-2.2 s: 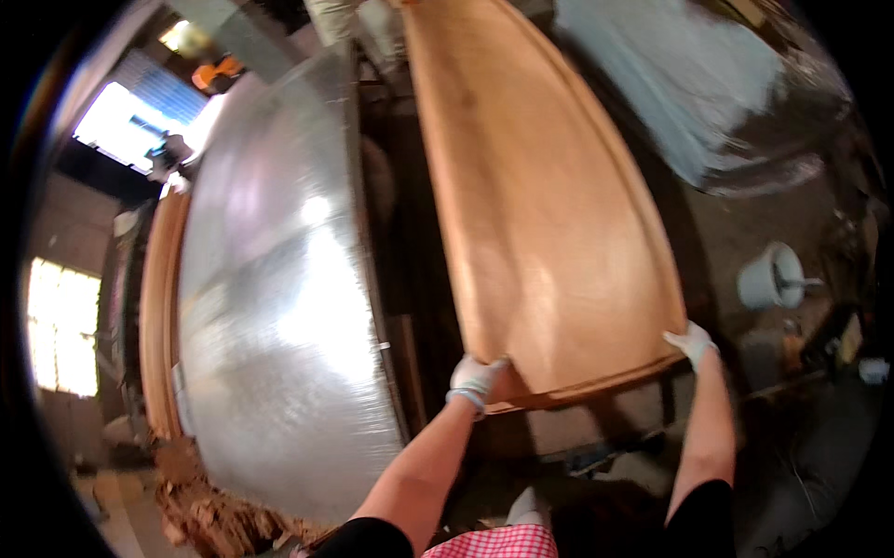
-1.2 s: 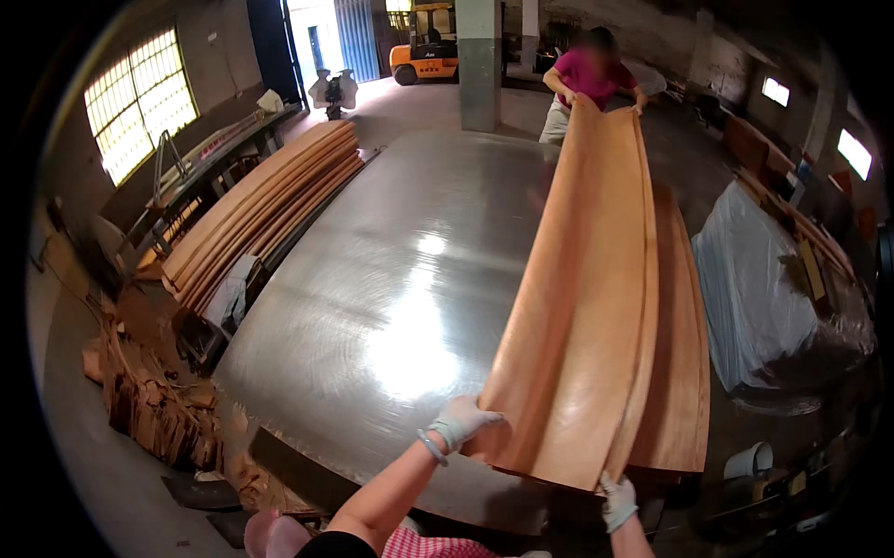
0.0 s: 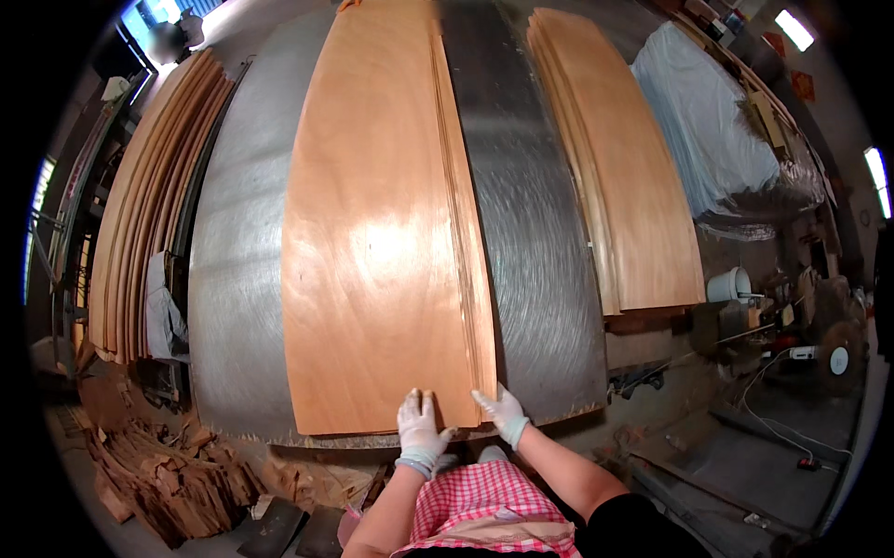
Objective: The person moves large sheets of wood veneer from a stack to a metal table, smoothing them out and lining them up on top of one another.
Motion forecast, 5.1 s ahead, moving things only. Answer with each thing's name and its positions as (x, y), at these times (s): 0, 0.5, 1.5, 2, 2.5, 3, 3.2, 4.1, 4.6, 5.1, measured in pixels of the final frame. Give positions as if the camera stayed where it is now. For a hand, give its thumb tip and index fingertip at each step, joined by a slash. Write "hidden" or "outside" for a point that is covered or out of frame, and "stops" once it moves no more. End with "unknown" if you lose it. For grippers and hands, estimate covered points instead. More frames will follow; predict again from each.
bundle of large wood veneer sheets: (384, 174) (365, 171) (261, 198) (289, 235) (294, 262) (265, 289) (274, 286) (299, 282) (302, 269) (316, 310)
left hand: (452, 429)/(424, 392) (396, 419)/(383, 400) (226, 429)/(245, 410) (245, 401)/(247, 409) (235, 384)/(240, 389) (235, 399)/(231, 405) (239, 410)/(231, 414) (373, 415)/(371, 409) (338, 403)/(310, 384) unknown
right hand: (476, 389)/(477, 379) (457, 385)/(470, 376) (288, 396)/(299, 387) (505, 369)/(531, 364) (489, 379)/(501, 364) (484, 399)/(495, 384) (491, 401)/(517, 384) (388, 424)/(396, 403) (448, 414)/(455, 414) (503, 427)/(502, 433)

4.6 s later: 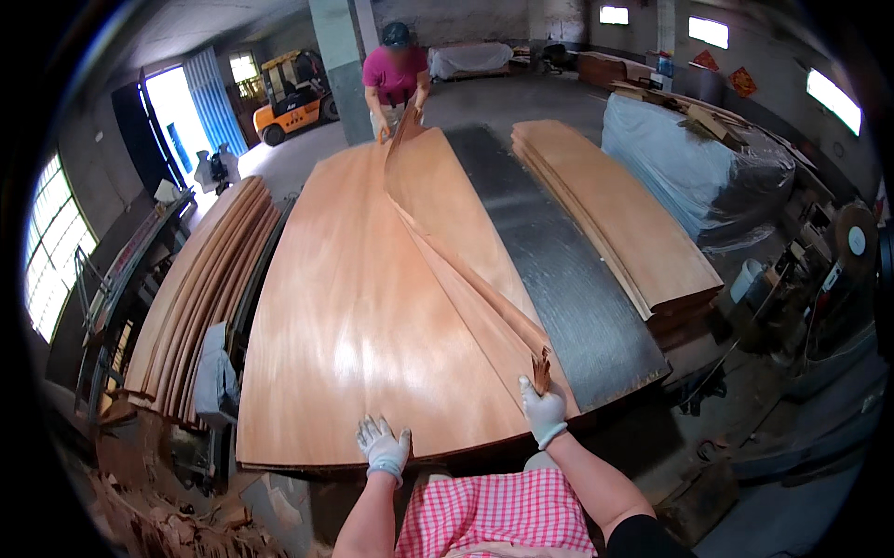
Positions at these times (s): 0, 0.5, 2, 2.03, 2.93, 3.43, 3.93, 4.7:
bundle of large wood veneer sheets: (384, 272) (404, 265) (498, 278) (501, 277) (372, 307) (396, 280) (377, 306) (361, 325)
right hand: (520, 381)/(526, 387) (572, 364)/(574, 380) (629, 384)/(627, 396) (624, 383)/(626, 396) (640, 375)/(628, 380) (654, 370)/(645, 376) (663, 363)/(649, 369) (654, 372)/(639, 373)

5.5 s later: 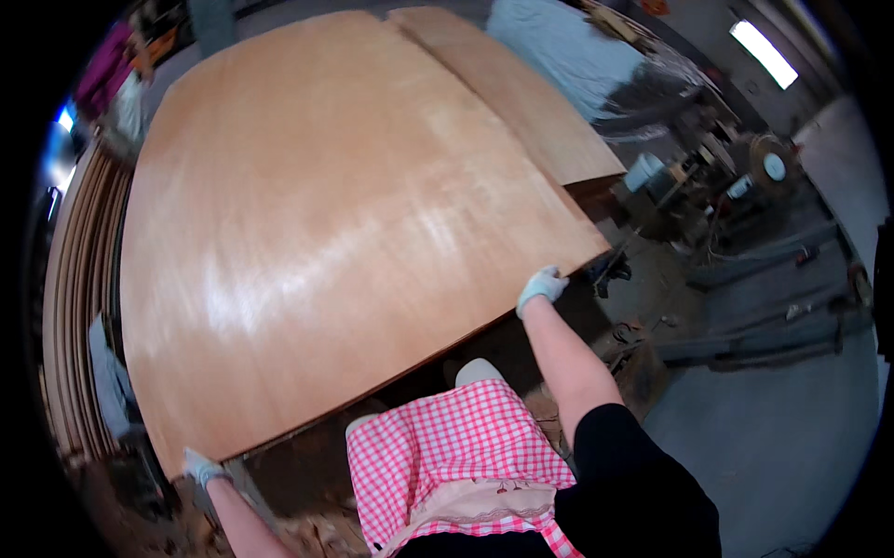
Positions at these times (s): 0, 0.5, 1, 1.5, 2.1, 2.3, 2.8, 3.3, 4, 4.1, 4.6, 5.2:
bundle of large wood veneer sheets: (321, 195) (371, 198) (351, 189) (367, 184) (285, 203) (270, 216) (278, 213) (288, 185) (263, 205) stops
left hand: (187, 439)/(197, 435) (232, 456)/(227, 444) (331, 381)/(362, 368) (339, 374)/(347, 367) (370, 367)/(383, 365) (371, 369)/(383, 370) (372, 367)/(381, 368) (371, 382)/(383, 376) (322, 449)/(323, 442) (320, 451)/(319, 442) (313, 467)/(310, 459) (318, 471)/(316, 465)
right hand: (558, 270)/(561, 275) (571, 255)/(558, 257) (555, 214)/(551, 221) (545, 262)/(534, 277) (568, 258)/(553, 260) (566, 255)/(556, 259) (564, 256)/(556, 260) (564, 262)/(551, 267) (553, 321)/(544, 326) (540, 310)/(532, 316) (427, 334)/(422, 333) (449, 337)/(443, 339)

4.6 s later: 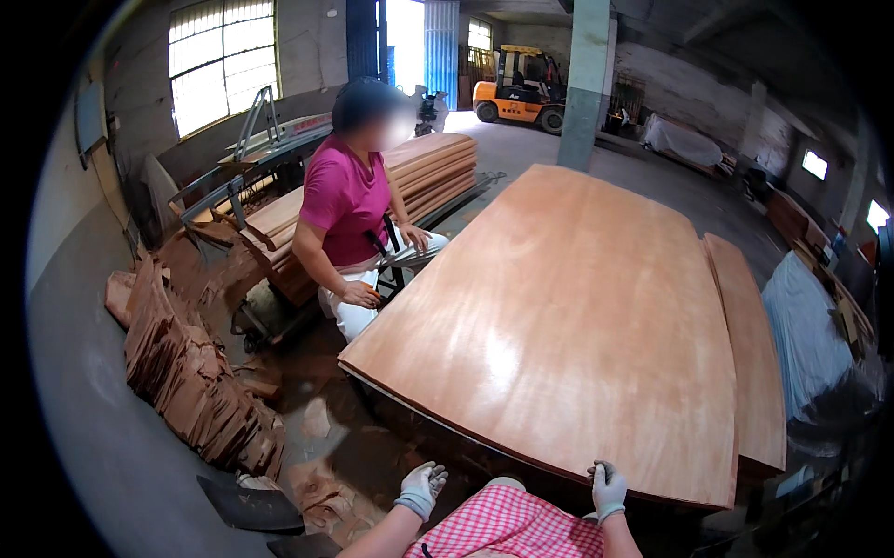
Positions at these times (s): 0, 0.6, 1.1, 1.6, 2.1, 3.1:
left hand: (429, 467)/(432, 462) (422, 473)/(426, 469) (403, 472)/(409, 470) (501, 430)/(480, 406) (520, 419)/(506, 395) (464, 452)/(458, 428)
right hand: (601, 467)/(597, 465) (612, 479)/(606, 478) (629, 473)/(637, 462) (610, 451)/(630, 436) (602, 460)/(624, 447) (676, 495)/(688, 480)

